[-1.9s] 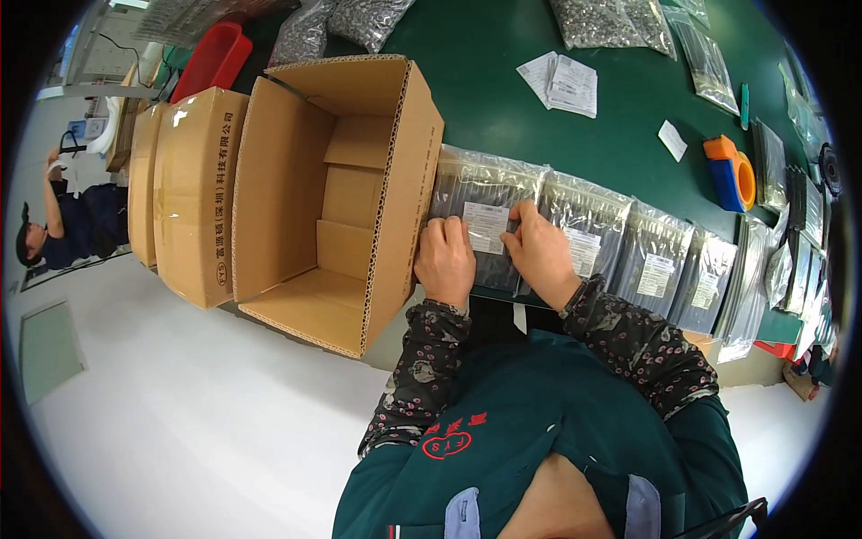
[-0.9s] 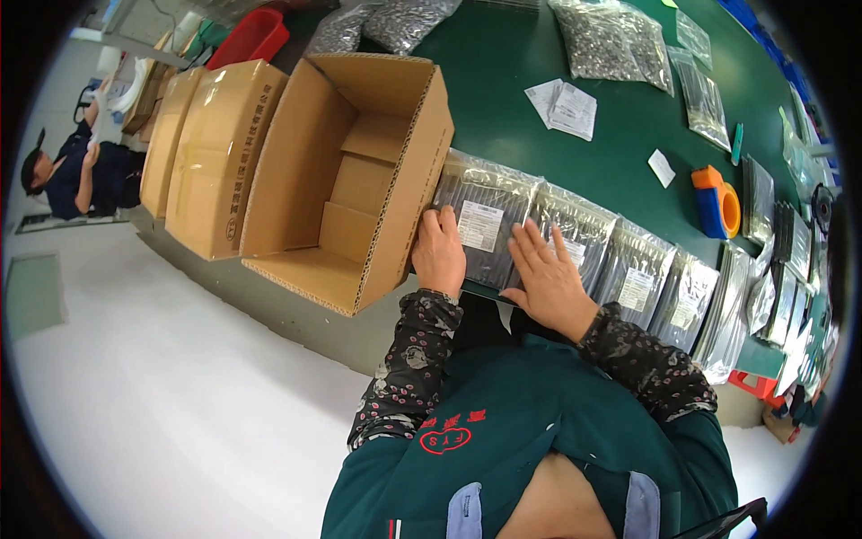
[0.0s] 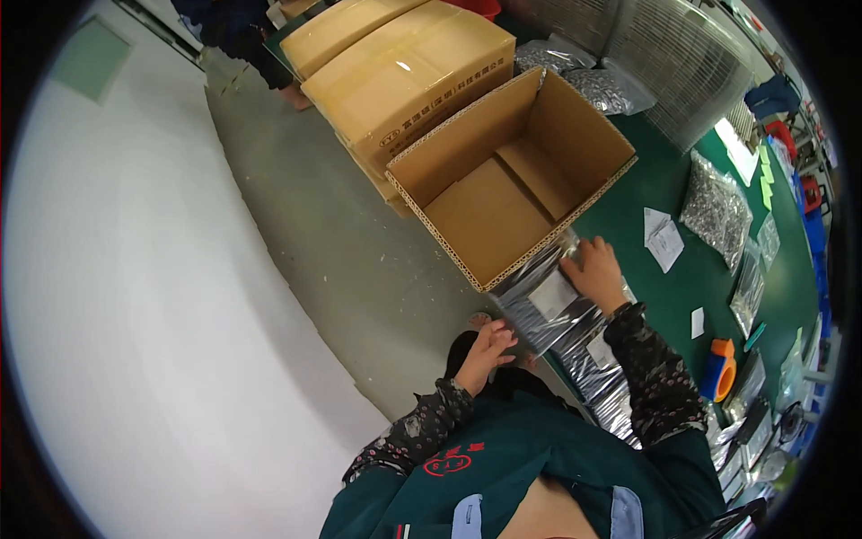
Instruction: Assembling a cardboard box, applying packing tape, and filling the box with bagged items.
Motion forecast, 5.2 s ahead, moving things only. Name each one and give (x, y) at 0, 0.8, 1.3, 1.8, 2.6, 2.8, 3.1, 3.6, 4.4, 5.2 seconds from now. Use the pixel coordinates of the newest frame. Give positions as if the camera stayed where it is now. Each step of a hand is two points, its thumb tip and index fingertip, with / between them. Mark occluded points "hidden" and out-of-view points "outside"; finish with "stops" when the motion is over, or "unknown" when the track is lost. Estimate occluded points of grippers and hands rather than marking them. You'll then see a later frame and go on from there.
labeled clear bag of dark strips: (548, 294) (497, 353) (590, 307) (507, 192) (500, 230) (494, 222) (494, 222) (494, 222) (494, 222) hidden
labeled clear bag of dark strips: (594, 352) (594, 352) (594, 352) (594, 352) (594, 352) (594, 352) (594, 352) (578, 349) (606, 359) (505, 215)
left hand: (504, 334)/(506, 327) (472, 368)/(468, 345) (548, 326)/(536, 264) (501, 233)/(507, 229) (456, 201)/(462, 185) (447, 200)/(455, 189) (360, 255)/(350, 238) (532, 373)/(536, 370) (584, 362)/(586, 327) (495, 227)/(500, 221)
right hand: (563, 264)/(580, 247) (524, 318)/(541, 312) (643, 206)/(629, 211) (513, 156)/(543, 159) (504, 200)/(529, 205) (523, 195)/(542, 186) (631, 215)/(636, 211) (605, 326)/(622, 329) (658, 329)/(642, 330) (526, 184)/(545, 181)

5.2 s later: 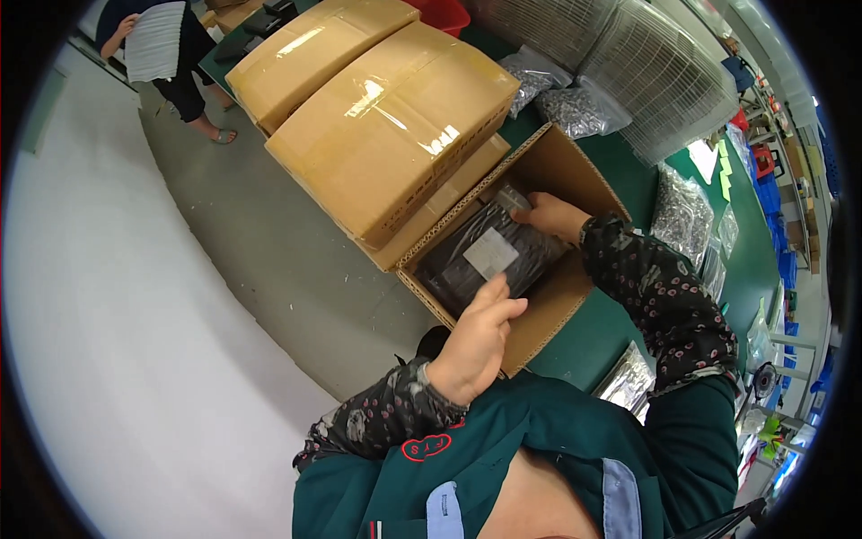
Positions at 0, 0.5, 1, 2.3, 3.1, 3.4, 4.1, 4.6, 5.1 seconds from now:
labeled clear bag of dark strips: (492, 252) (478, 263) (478, 263) (478, 263) hidden hidden hidden hidden hidden
labeled clear bag of dark strips: (626, 384) (626, 384) (613, 390) (589, 303) (484, 270) (473, 253) stops
labeled clear bag of dark strips: (654, 416) (654, 416) (654, 416) (654, 416) (654, 416) (654, 416) (622, 421) (588, 422) (615, 329)
left hand: (506, 294)/(501, 275) (381, 306)/(382, 293) (496, 394)/(498, 392) (555, 339)/(558, 304) (445, 321)/(441, 276) (497, 434)/(518, 410) (568, 443)/(563, 441) (584, 431)/(584, 416) (569, 352)/(567, 316)
right hand: (509, 218)/(523, 207) (542, 209)/(548, 190) (628, 369)/(642, 359) (620, 232)/(616, 232) (503, 217)/(520, 201) (664, 288)/(669, 279) (629, 399)/(647, 398) (618, 405)/(605, 411) (641, 263)/(633, 259)

